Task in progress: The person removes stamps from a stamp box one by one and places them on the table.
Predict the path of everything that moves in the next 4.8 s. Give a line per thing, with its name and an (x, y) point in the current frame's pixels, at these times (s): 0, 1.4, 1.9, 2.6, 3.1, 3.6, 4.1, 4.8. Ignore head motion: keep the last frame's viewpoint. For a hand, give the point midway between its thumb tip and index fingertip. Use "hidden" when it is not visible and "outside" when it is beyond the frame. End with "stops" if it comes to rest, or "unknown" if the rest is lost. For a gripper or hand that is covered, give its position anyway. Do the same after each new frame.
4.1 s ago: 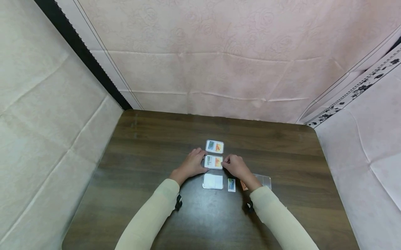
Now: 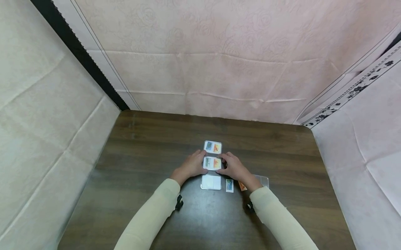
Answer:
clear plastic box lid: (212, 163) (213, 163) (213, 163) (213, 162) (214, 162) (215, 162) (221, 162) (235, 159)
right hand: (215, 165) (216, 165) (216, 164) (216, 163) (216, 163) (218, 163) (222, 163) (239, 161)

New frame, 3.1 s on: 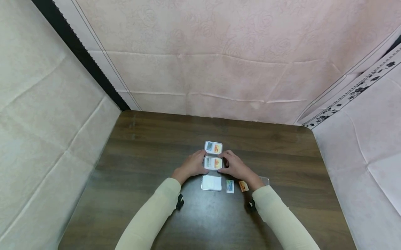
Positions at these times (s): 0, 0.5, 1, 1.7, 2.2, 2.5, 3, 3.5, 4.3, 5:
clear plastic box lid: (214, 162) (215, 163) (221, 162) (236, 160) (250, 160) (257, 162) (259, 165) stops
right hand: (216, 164) (218, 164) (223, 163) (239, 161) (254, 162) (260, 164) (263, 166) (262, 165) (238, 162) (221, 163)

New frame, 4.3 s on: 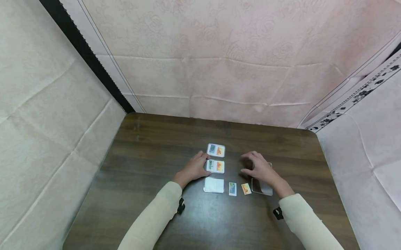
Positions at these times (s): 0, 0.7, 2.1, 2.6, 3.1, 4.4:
right hand: (240, 164) (223, 165) stops

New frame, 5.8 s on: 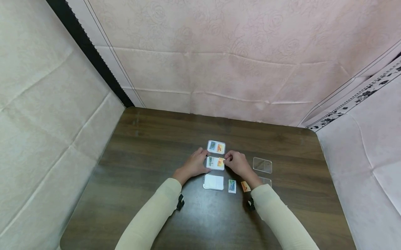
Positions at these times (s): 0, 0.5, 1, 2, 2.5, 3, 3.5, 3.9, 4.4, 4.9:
orange postage stamp: (221, 162) (223, 162) (233, 162) (247, 165) stops
right hand: (223, 161) (225, 160) (234, 159) (247, 161) (244, 161) (232, 161) (219, 163) (214, 163) stops

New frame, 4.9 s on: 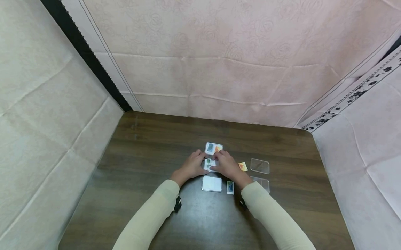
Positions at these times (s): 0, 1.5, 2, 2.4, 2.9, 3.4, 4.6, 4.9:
green and white postage stamp: (209, 165) (211, 163) (220, 161) (226, 163) (229, 166) stops
right hand: (210, 165) (211, 159) (221, 157) (227, 160) (230, 162) (231, 164) (230, 161) (230, 159)

